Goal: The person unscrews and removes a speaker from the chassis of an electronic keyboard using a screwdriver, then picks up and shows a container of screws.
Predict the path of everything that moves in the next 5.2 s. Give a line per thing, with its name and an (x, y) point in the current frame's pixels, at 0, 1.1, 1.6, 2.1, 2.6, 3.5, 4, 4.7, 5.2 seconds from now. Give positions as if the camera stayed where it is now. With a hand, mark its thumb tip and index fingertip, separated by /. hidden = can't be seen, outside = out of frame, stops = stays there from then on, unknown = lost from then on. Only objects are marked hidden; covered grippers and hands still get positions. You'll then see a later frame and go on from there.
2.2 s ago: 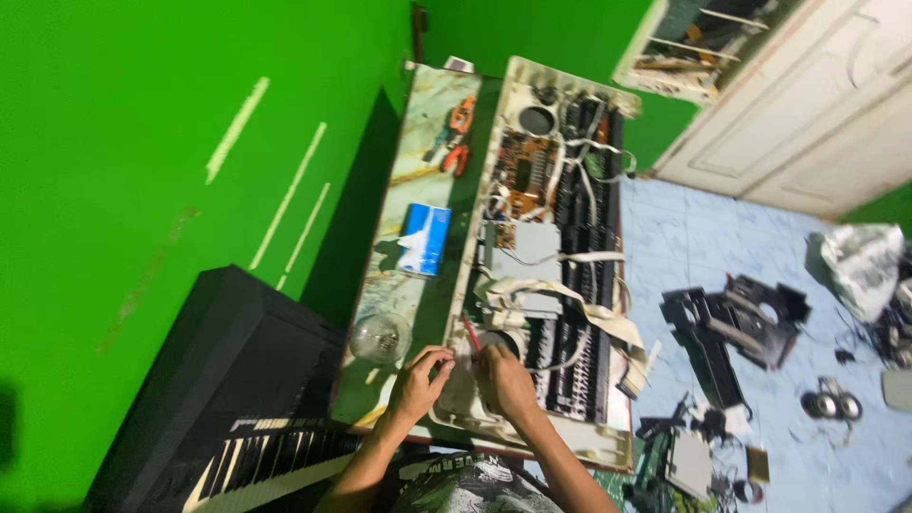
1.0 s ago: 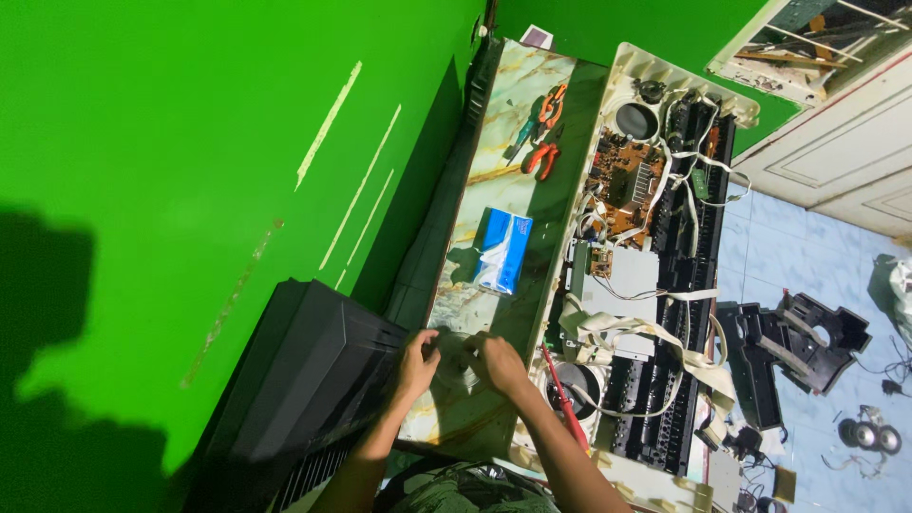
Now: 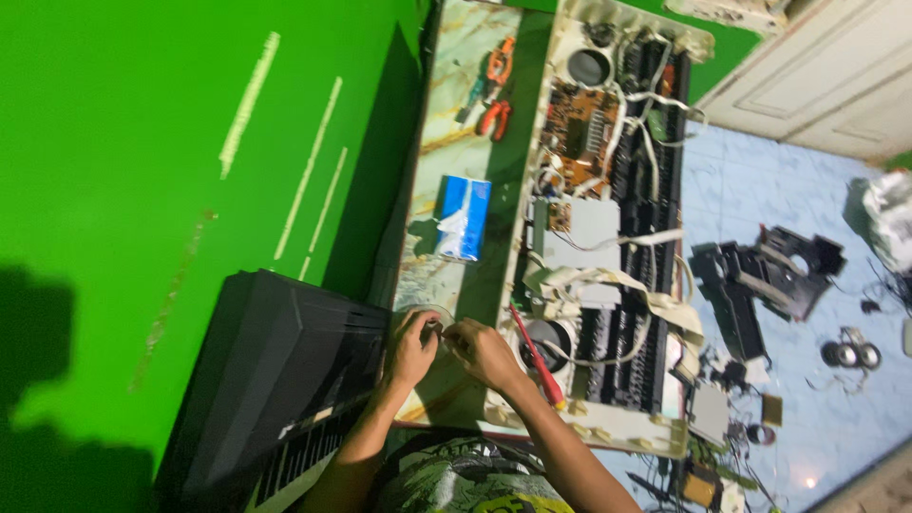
small round black speaker: hidden (550, 359) (553, 361) (557, 365) (552, 370) (559, 386) stops
left hand: (435, 332)/(436, 315) (536, 369)/(537, 360) (541, 366)/(536, 350) (541, 365)/(536, 348) (558, 377)/(552, 355) (569, 407)/(555, 373) (564, 402)/(556, 375) (545, 393)/(542, 365) (541, 394)/(539, 379)
right hand: (451, 346)/(447, 336) (570, 392)/(578, 363) (581, 403)/(589, 387) (578, 391)/(584, 373) (571, 373)/(568, 365) (569, 378)/(550, 374) (573, 376)/(560, 375) (571, 384)/(563, 376) (568, 391)/(566, 383)

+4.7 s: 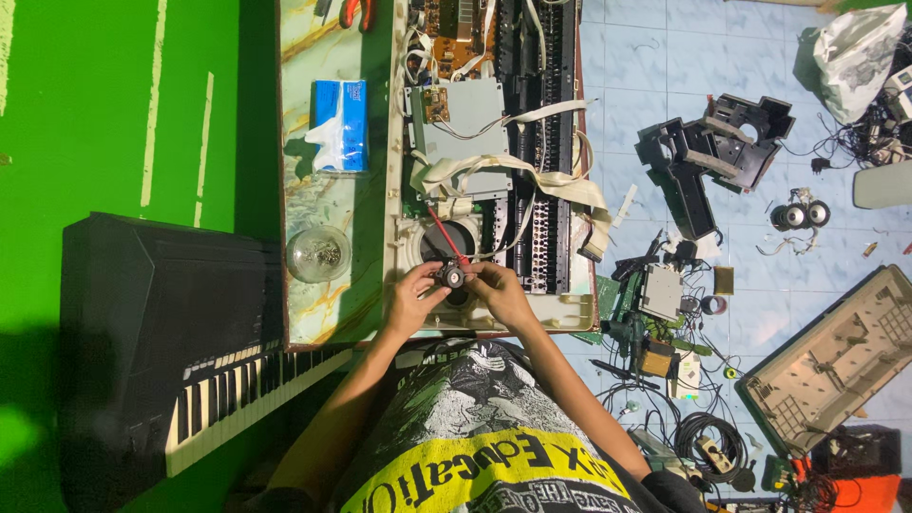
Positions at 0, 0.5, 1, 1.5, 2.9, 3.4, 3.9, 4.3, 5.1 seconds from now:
red screwdriver: (456, 252) (456, 252) (456, 252) (456, 252) (456, 252) (467, 237) (463, 231) stops
small round black speaker: (452, 276) (457, 280) (461, 274) (457, 272) (447, 290) (453, 292) (454, 301) (453, 281) (447, 279)
left hand: (447, 292)/(440, 265) (448, 295)/(444, 281) (440, 283)/(441, 277) (436, 276)/(438, 272) (436, 289)/(435, 280) (441, 298)/(448, 292) (444, 297)/(450, 291) (442, 280)/(442, 273) (439, 288)/(437, 282)
right hand: (468, 278)/(461, 273) (461, 285)/(463, 278) (468, 282)/(472, 270) (475, 271)/(471, 267) (463, 279)/(470, 259) (481, 262)/(483, 236) (488, 247)/(477, 227) (475, 266)/(470, 234) (447, 261)/(455, 256)

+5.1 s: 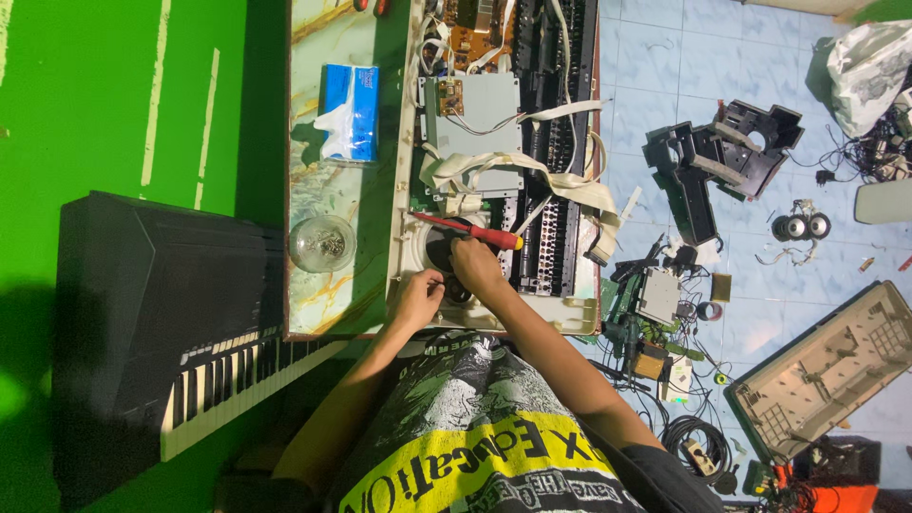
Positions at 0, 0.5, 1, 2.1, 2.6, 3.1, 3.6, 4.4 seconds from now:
small round black speaker: (450, 276) (457, 285) (460, 296) (447, 263) (451, 258) (446, 263) (457, 251) (451, 258)
left hand: (443, 285)/(440, 278) (441, 283)/(440, 276) (449, 296)/(452, 288) (440, 258)/(445, 256) (445, 255)/(443, 244) (450, 277)/(437, 253) stops
right hand: (452, 258)/(460, 253) (471, 267)/(475, 246) (470, 261)/(472, 248) (456, 260)/(456, 252) (456, 256)/(453, 251) (458, 255)/(456, 248) (477, 238)/(479, 229) (458, 258)/(464, 246)

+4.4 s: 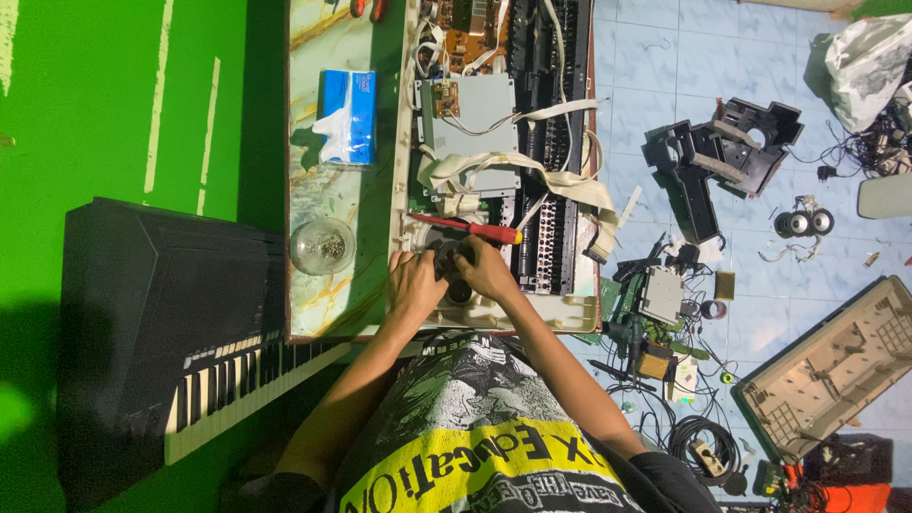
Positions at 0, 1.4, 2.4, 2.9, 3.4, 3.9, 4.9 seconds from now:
red screwdriver: (470, 228) (470, 228) (465, 224) (452, 252) (476, 254) (473, 266) (444, 299)
left hand: (444, 276)/(429, 255) (432, 261)/(429, 250) (454, 273)/(451, 262) (455, 271)/(453, 262) (403, 255)/(407, 247) (397, 268)/(397, 259) (398, 273)/(403, 253)
right hand: (457, 257)/(464, 246) (452, 260)/(460, 232) (484, 240)/(478, 219) (459, 274)/(466, 252) (486, 272)/(485, 258) (478, 289)/(487, 262) (462, 325)/(462, 308)

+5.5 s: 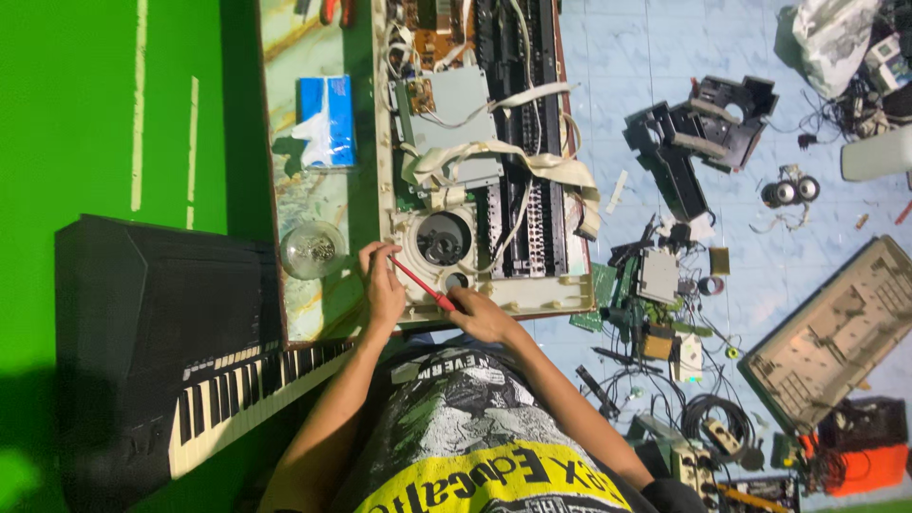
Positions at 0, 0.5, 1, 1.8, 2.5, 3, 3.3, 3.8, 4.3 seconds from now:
red screwdriver: (433, 294) (433, 293) (432, 294) (470, 264) (604, 228) (773, 234) (802, 215) (761, 110) (692, 19)
left hand: (386, 273)/(396, 249) (387, 264)/(385, 246) (387, 268)/(391, 245) (432, 236)/(429, 223) (579, 260)/(581, 246) (737, 261)/(742, 237) (774, 245)/(779, 221) (738, 140)/(739, 116) (680, 76)/(673, 55)
right hand: (449, 315)/(452, 303) (448, 315)/(450, 290) (449, 314)/(444, 307) (482, 282)/(480, 283) (608, 259)/(613, 239) (778, 264)/(789, 250) (809, 251)/(815, 236) (774, 138)/(777, 123) (711, 42)/(708, 32)

